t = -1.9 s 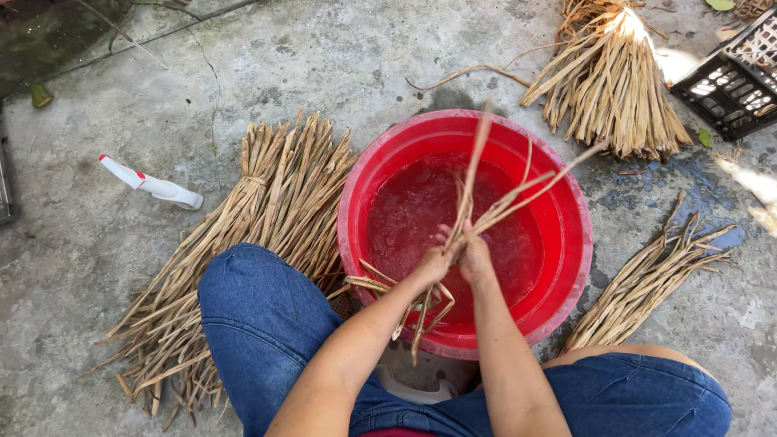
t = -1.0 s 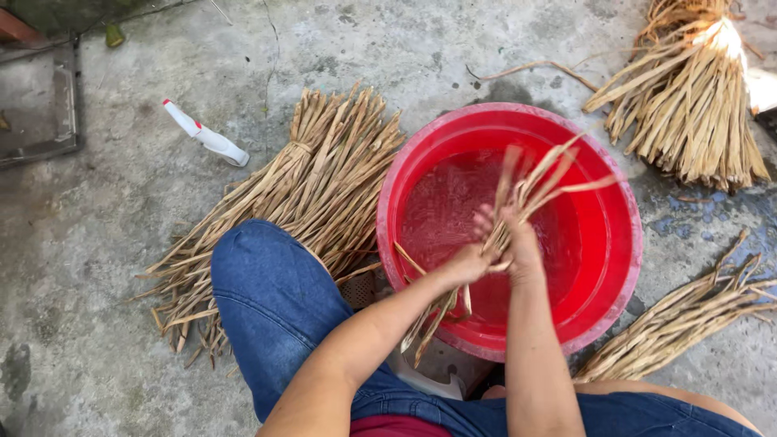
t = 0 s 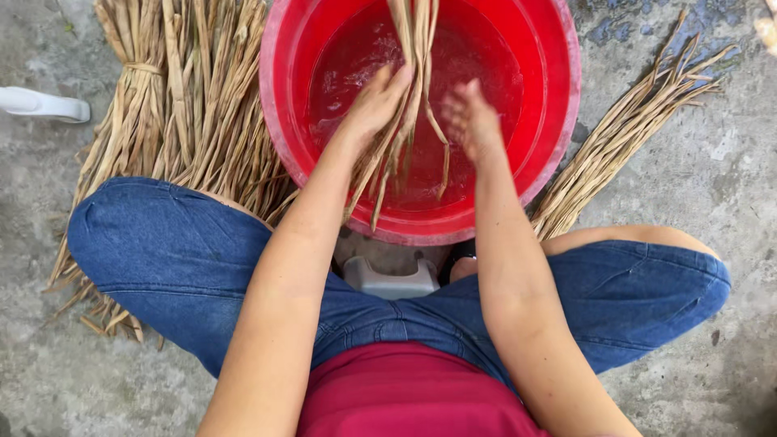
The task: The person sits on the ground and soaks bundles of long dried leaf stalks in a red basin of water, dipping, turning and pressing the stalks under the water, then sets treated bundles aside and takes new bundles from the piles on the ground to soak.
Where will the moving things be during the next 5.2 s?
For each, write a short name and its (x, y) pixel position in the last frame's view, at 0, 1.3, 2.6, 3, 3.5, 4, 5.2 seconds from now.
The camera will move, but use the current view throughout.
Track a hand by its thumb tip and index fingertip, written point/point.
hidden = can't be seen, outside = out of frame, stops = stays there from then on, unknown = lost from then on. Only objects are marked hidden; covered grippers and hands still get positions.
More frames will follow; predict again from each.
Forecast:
small bunch of dried leaf stalks: (413, 67) (399, 99) (418, 98) (424, 103) (422, 97) (427, 83) (412, 102)
left hand: (404, 68)/(384, 67) (405, 146)/(395, 142) (406, 170)/(403, 164) (409, 174)/(408, 164) (415, 184)/(415, 178) (419, 170)/(420, 154) (368, 168)/(369, 187)
right hand: (476, 82)/(459, 87) (398, 165)/(398, 155) (401, 166)/(400, 161) (407, 164)/(408, 163) (405, 182)/(398, 173) (399, 137)/(392, 154) (372, 115)/(357, 121)

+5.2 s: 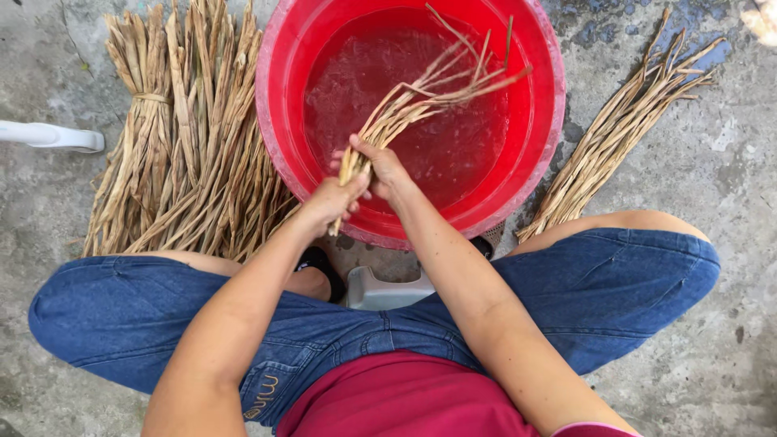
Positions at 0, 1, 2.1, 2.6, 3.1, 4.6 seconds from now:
small bunch of dried leaf stalks: (403, 112) (384, 108) (402, 75) (420, 101) (385, 89) (371, 131)
left hand: (365, 177)/(368, 197) (384, 205)/(381, 226) (373, 159)/(360, 151) (422, 194)/(414, 198) (354, 162)/(350, 163) (337, 89)/(340, 86)
right hand: (366, 127)/(353, 133) (364, 136)/(360, 137) (445, 128)/(453, 125) (400, 133)/(400, 137) (484, 79)/(462, 94) (417, 180)/(424, 167)

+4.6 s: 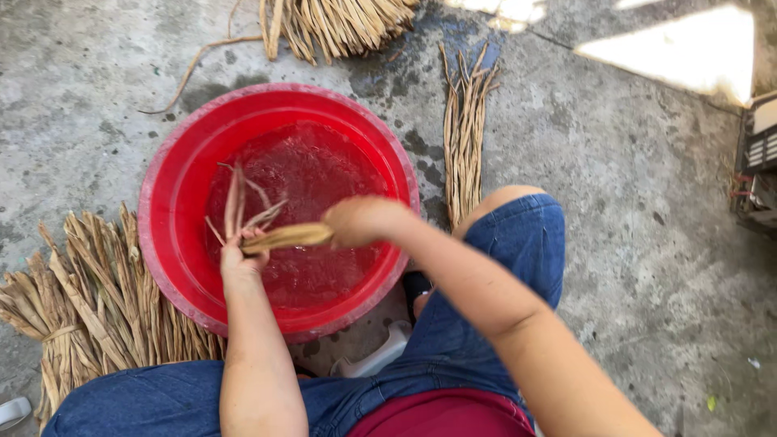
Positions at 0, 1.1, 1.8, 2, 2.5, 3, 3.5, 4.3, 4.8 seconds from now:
small bunch of dried leaf stalks: (282, 238) (473, 163) hidden hidden hidden hidden hidden hidden hidden
small bunch of dried leaf stalks: hidden hidden hidden hidden hidden (104, 318) outside (211, 260) (243, 250)
left hand: (239, 223)/(240, 218) (218, 252)/(224, 247) (91, 286)/(97, 289) (165, 306)/(137, 315) (198, 327)/(181, 333) (128, 313)/(115, 314) outside (269, 214)/(246, 190) (316, 261)/(304, 261)
right hand: (334, 253)/(335, 240) (461, 224)/(484, 211) (406, 75)/(389, 59) (347, 150)/(321, 129) (355, 175)/(334, 156) (362, 179)/(337, 158) (350, 185)/(327, 164) (380, 169)/(367, 151) (352, 217)/(330, 171)

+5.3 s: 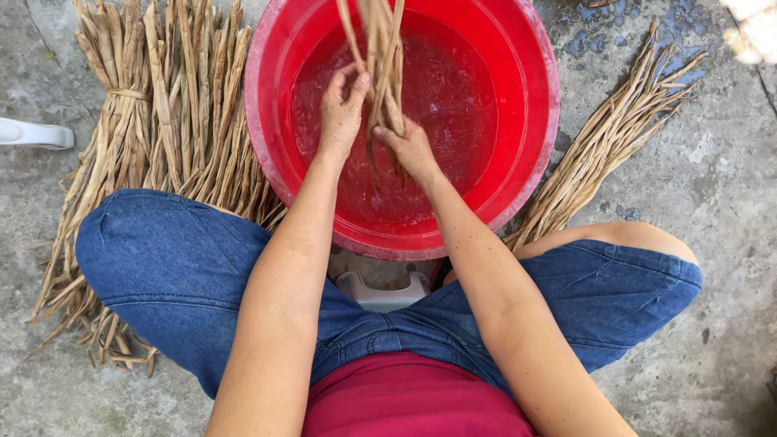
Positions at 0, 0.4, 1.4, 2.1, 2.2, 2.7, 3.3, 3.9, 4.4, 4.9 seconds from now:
small bunch of dried leaf stalks: (385, 61) (404, 90) (391, 103) (411, 87) (405, 86) (393, 79) (370, 80) (421, 106) (398, 92) (404, 102)
left hand: (367, 86)/(367, 78) (393, 176)/(387, 157) (388, 124)/(406, 144) (392, 126)/(412, 133) (380, 120)/(397, 134) (372, 122)/(394, 132) (373, 142)/(360, 139) (388, 137)/(394, 143) (381, 109)/(402, 117) (395, 121)/(403, 145)
right hand: (378, 136)/(380, 124) (398, 172)/(407, 162) (380, 146)/(385, 132) (410, 124)/(422, 117) (391, 132)/(394, 125) (388, 127)/(389, 119) (423, 121)/(424, 128) (396, 122)/(400, 118) (393, 100)/(404, 93) (398, 98)/(384, 105)

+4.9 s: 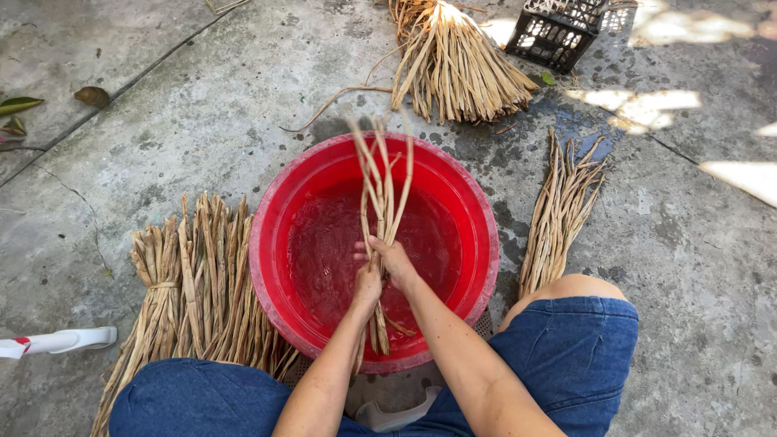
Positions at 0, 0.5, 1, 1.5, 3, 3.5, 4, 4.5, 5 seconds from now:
small bunch of dried leaf stalks: (380, 237) (414, 263) (368, 252) (414, 293) (369, 249) (371, 246) (369, 245) (370, 237) (395, 247)
left hand: (376, 253)/(389, 270) (411, 289)/(409, 305) (377, 275)/(384, 285) (399, 330)/(398, 346) (380, 295)/(378, 292) (375, 290)/(370, 285) (382, 307)/(374, 299) (390, 290)/(385, 279) (412, 323)/(404, 324)
right hand: (373, 235)/(365, 243) (448, 175)/(438, 180) (360, 234)/(359, 231) (472, 172)/(459, 180) (384, 288)/(382, 285) (397, 267)/(398, 264) (398, 280)/(399, 272) (369, 273)/(365, 283) (390, 250)/(386, 255)

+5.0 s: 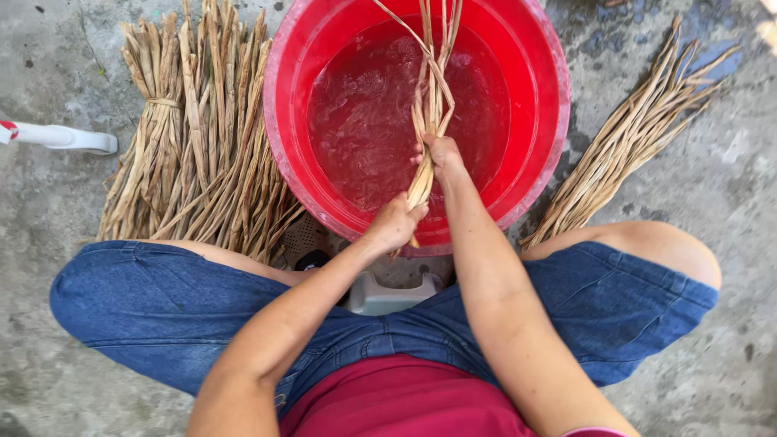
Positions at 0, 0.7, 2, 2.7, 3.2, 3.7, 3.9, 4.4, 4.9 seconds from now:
small bunch of dried leaf stalks: (430, 121) (423, 110) (362, 113) (426, 107) (442, 102) (409, 114) (441, 98) (414, 125) (399, 145)
left hand: (426, 209)/(417, 208) (417, 182)/(414, 193) (335, 174)/(351, 176) (394, 172)/(381, 154) (412, 173)/(408, 169) (408, 201)/(409, 207) (406, 188)/(404, 187) (411, 161)/(381, 162) (384, 104)/(387, 107)
right hand: (422, 124)/(416, 128) (408, 112)/(404, 116) (504, 78)/(463, 88) (445, 122)/(446, 121) (402, 144)/(407, 141) (390, 168)/(390, 173) (436, 145)/(434, 148) (376, 201)/(381, 201) (456, 201)/(469, 190)

